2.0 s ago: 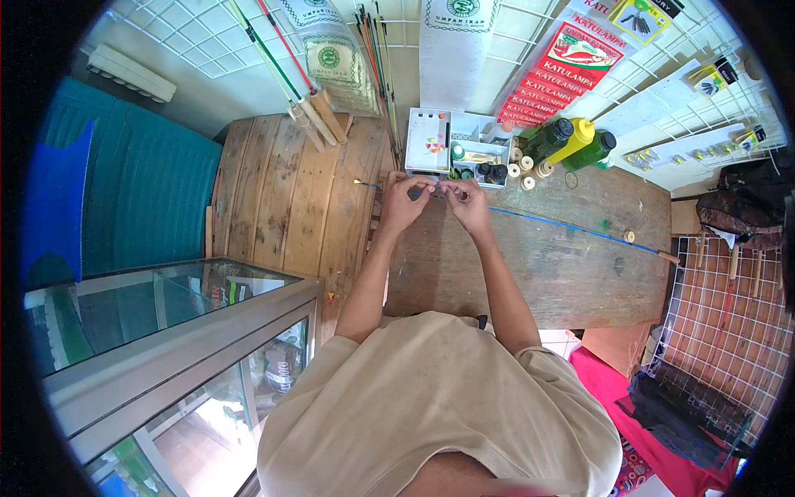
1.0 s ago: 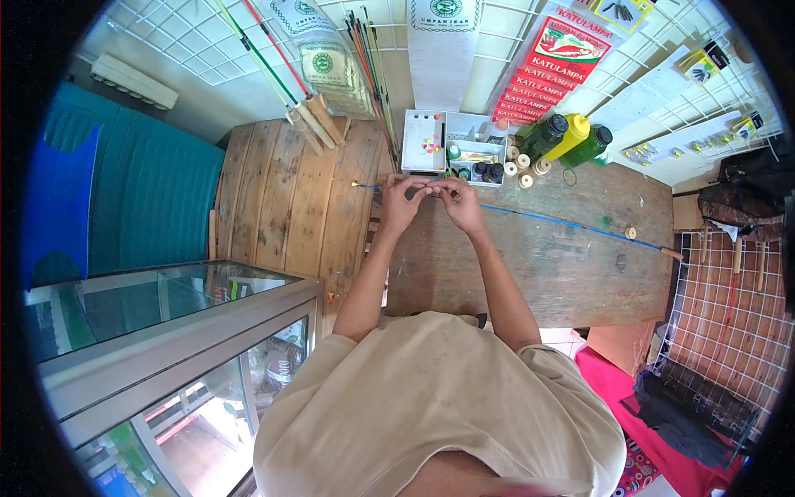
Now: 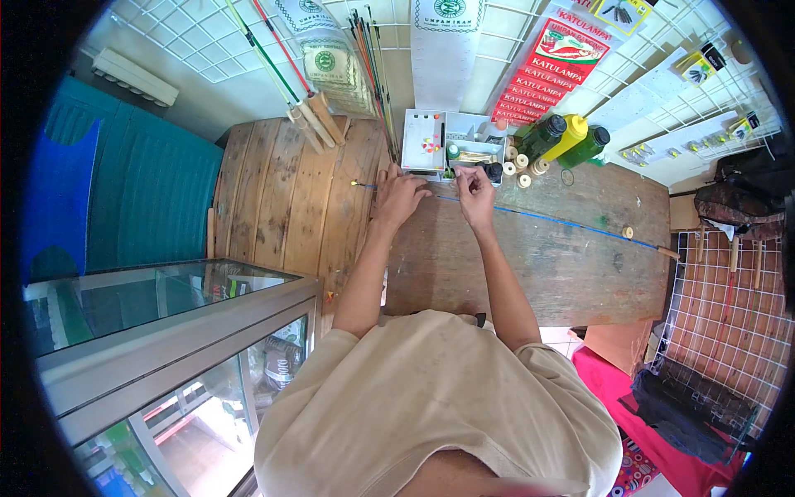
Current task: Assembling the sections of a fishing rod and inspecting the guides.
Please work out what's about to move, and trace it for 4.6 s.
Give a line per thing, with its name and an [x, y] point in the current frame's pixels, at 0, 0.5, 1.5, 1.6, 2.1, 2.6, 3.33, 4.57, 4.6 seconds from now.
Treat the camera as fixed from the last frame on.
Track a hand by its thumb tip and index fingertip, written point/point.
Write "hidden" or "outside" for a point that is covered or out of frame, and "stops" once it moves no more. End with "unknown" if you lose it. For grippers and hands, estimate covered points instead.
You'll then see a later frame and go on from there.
right hand: [457, 173]/[456, 173] [456, 177]/[454, 173] [442, 190]/[438, 183] [442, 190]/[437, 183] [452, 181]/[449, 172] [453, 182]/[449, 173] [440, 191]/[435, 185] stops

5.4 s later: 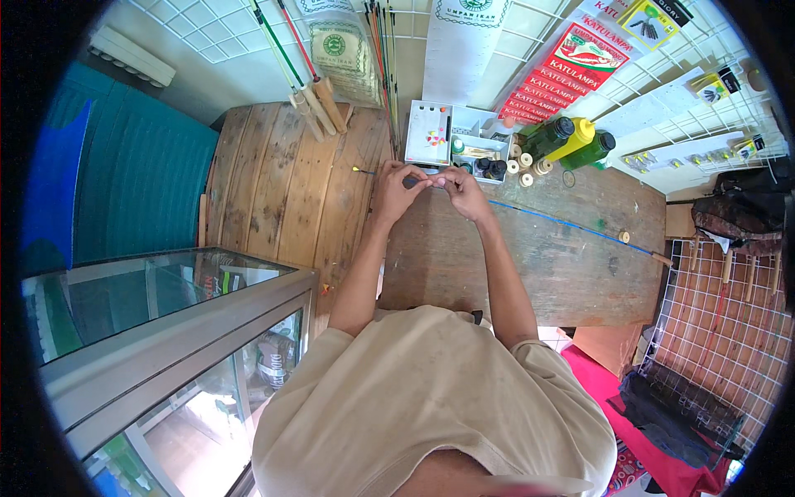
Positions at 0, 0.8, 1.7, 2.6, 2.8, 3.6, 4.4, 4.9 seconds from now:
right hand: [437, 183]/[428, 179] [436, 176]/[428, 173] [438, 178]/[430, 167] [435, 179]/[429, 171] [432, 179]/[429, 171] [469, 170]/[472, 173] [487, 178]/[490, 181] [486, 184]/[489, 184]

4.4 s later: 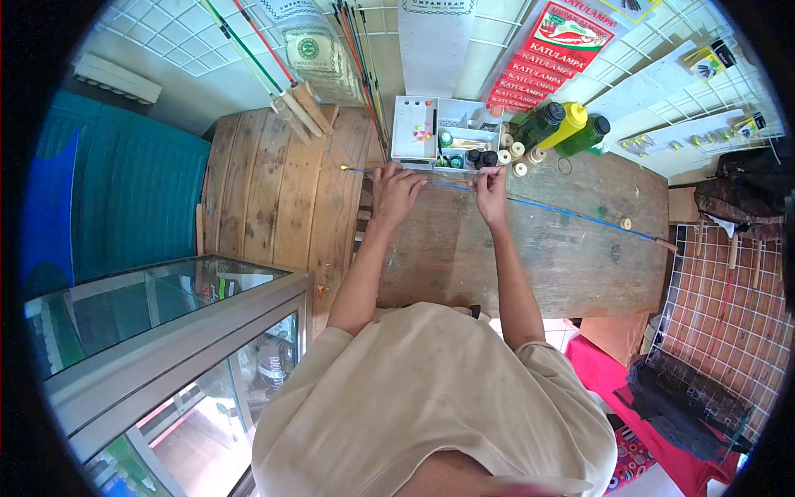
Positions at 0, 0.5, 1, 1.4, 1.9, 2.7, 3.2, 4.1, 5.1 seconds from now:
blue fishing rod with wooden handle: [512, 200] [512, 201] [511, 200] [500, 202] [501, 204] [501, 204] [496, 210] [499, 208] [518, 215]
left hand: [423, 184]/[420, 180] [426, 185]/[423, 178] [427, 186]/[425, 180] [404, 186]/[405, 180] [403, 174]/[398, 168] [434, 197]/[436, 191] [434, 205]/[434, 196] [434, 205]/[436, 202] [553, 224]/[553, 209]
right hand: [479, 169]/[482, 172] [478, 176]/[482, 176] [477, 177]/[479, 177] [459, 190]/[459, 182] [453, 196]/[449, 191] [449, 200]/[444, 192] [446, 206]/[443, 201] [466, 211]/[464, 200] [574, 223]/[572, 215]

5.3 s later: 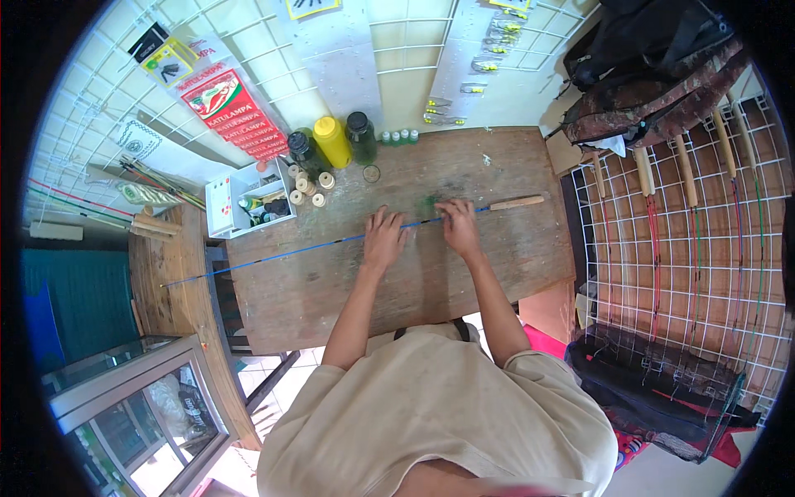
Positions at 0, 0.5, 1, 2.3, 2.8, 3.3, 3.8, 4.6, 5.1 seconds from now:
blue fishing rod with wooden handle: [348, 239] [357, 236] [368, 235] [370, 239] [364, 229] [365, 238] stops
small wooden line spool: [454, 207] [457, 208] [483, 196] [497, 202] [491, 212] [489, 211] [491, 206] [494, 198] [485, 203]
left hand: [406, 230]/[403, 215] [443, 225]/[439, 209] [450, 222]/[443, 215] [448, 223]/[446, 217] [439, 227]/[437, 224] [433, 229]/[433, 227] [441, 227]/[439, 224] [467, 223]/[465, 213] [462, 222]/[460, 214]
right hand: [445, 217]/[437, 207] [455, 212]/[449, 195] [470, 203]/[467, 188] [488, 203]/[481, 192] [482, 220]/[475, 208] [479, 221]/[474, 206] [478, 216]/[477, 202] [485, 207]/[477, 191] [478, 215]/[466, 199]

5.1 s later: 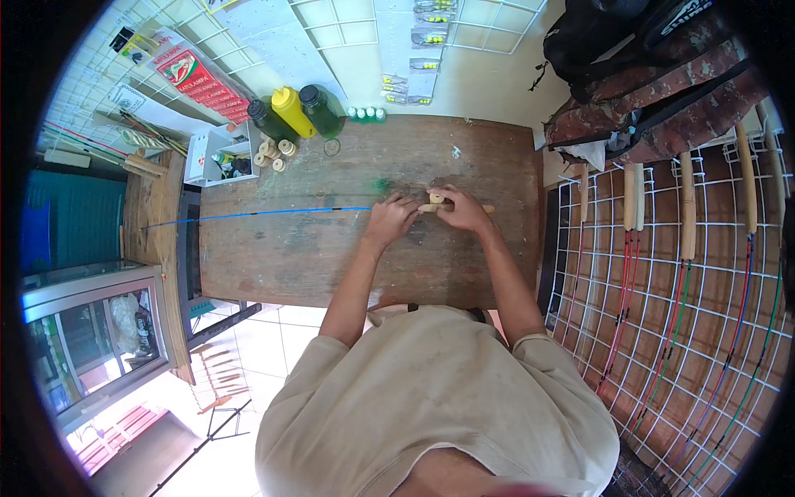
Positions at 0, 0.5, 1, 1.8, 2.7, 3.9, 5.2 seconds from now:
left hand: [418, 214]/[418, 204] [418, 210]/[416, 201] [412, 207]/[413, 197] [409, 208]/[412, 195] [414, 211]/[414, 201] [408, 210]/[410, 197] [341, 188]/[342, 181]
right hand: [438, 210]/[430, 191] [438, 212]/[435, 196] [429, 211]/[428, 196] [432, 213]/[431, 192] [435, 213]/[431, 195] [431, 213]/[428, 191] [371, 193]/[370, 183]

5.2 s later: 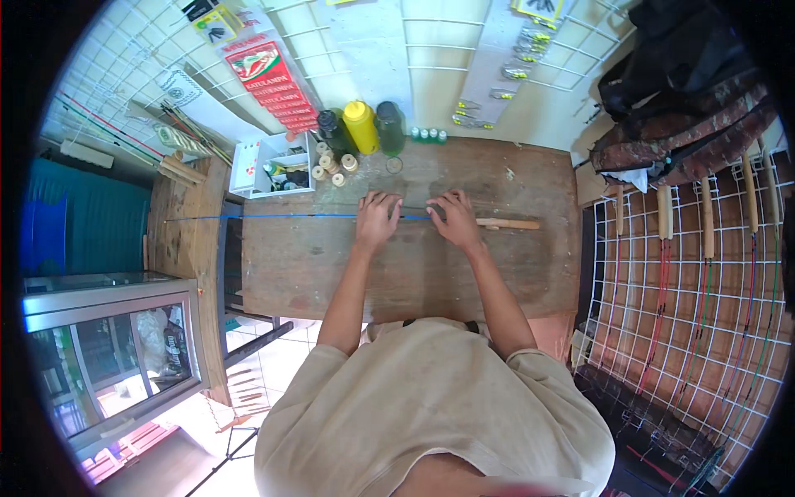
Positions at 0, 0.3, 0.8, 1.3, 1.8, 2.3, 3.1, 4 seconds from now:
left hand: [402, 205]/[402, 198] [375, 198]/[375, 194] [382, 208]/[383, 202] [406, 195]/[409, 186] [472, 216]/[474, 211] [479, 224]/[483, 214] [469, 224]/[476, 212] [470, 224]/[475, 211]
right hand: [431, 210]/[431, 200] [400, 200]/[398, 196] [400, 207]/[400, 205] [421, 196]/[419, 190] [488, 217]/[484, 211] [495, 222]/[491, 215] [483, 227]/[484, 215] [491, 220]/[490, 215]

